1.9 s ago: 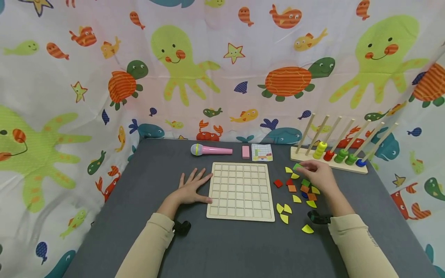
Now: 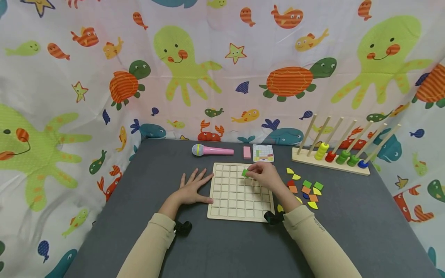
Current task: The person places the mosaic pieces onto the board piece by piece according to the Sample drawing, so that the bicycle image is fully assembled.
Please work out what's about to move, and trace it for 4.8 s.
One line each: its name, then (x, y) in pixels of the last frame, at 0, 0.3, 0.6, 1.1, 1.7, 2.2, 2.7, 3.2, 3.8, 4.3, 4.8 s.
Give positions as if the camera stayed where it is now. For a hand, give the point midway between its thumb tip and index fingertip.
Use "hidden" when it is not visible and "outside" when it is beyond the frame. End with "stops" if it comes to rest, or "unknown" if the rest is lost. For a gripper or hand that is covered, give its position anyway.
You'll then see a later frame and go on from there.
green square mosaic tile: (245, 173) (237, 174) (229, 175) (225, 178) stops
right hand: (248, 172) (240, 173) (231, 173) (227, 176) (227, 179) (226, 176) (237, 168) (252, 166) (267, 166) (283, 167) (303, 171)

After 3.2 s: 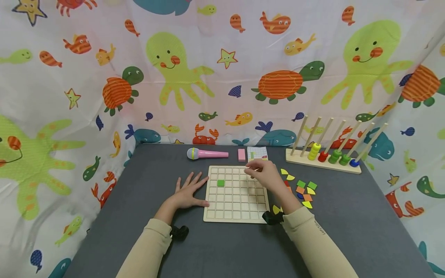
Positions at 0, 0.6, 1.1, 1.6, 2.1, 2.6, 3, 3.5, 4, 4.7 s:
green square mosaic tile: (312, 185) (312, 185) (312, 185) (312, 185) (312, 185) (312, 184) (312, 183) (293, 172) (270, 173) (247, 174)
right hand: (246, 168) (262, 167) (277, 168) (296, 171) (310, 177) (312, 183) (311, 183) (295, 171) (272, 171) (248, 172)

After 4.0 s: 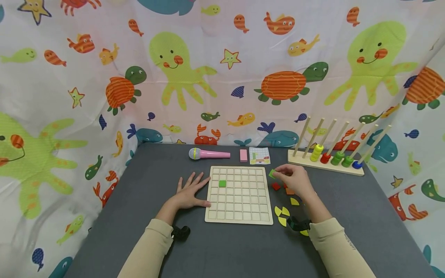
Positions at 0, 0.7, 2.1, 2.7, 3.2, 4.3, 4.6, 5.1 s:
green square mosaic tile: (273, 174) (249, 175) (222, 189) stops
right hand: (274, 172) (250, 173) (224, 188) (227, 182) (245, 173) (281, 168) (285, 171) (283, 172)

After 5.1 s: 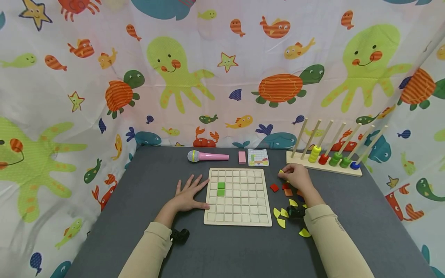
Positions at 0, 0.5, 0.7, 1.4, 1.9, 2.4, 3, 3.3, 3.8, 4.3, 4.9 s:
yellow quarter-circle mosaic tile: (281, 172) (268, 172) (263, 175) (242, 181) (231, 184) (229, 185) stops
right hand: (281, 173) (269, 172) (264, 174) (244, 179) (233, 181) (229, 183) (231, 181) (238, 178) (251, 177) (266, 174) (285, 176)

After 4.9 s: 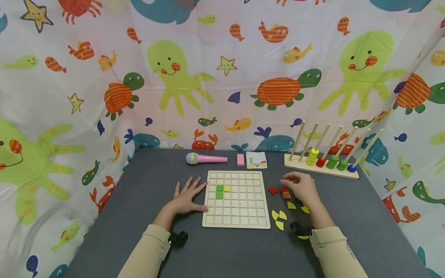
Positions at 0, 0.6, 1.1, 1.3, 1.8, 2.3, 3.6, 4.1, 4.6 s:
green square mosaic tile: (300, 189) (299, 189) (299, 189) (298, 187) (288, 179) (267, 179) (229, 192) (219, 199) (219, 202)
right hand: (283, 178) (301, 185) (302, 188) (302, 187) (290, 178) (270, 177) (232, 190) (223, 196) (221, 200)

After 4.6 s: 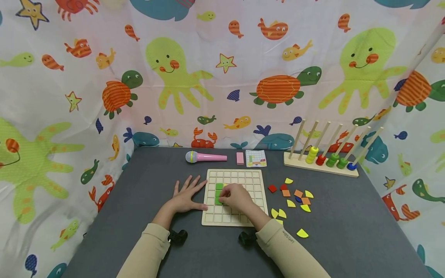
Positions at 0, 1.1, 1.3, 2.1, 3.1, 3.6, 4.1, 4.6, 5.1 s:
yellow quarter-circle mosaic tile: (289, 181) (289, 181) (289, 181) (289, 181) (289, 181) (289, 181) (283, 173) (270, 180) (255, 183)
right hand: (221, 198) (227, 192) (233, 190) (266, 178) (288, 178) (289, 180) (281, 172) (270, 178) (256, 179)

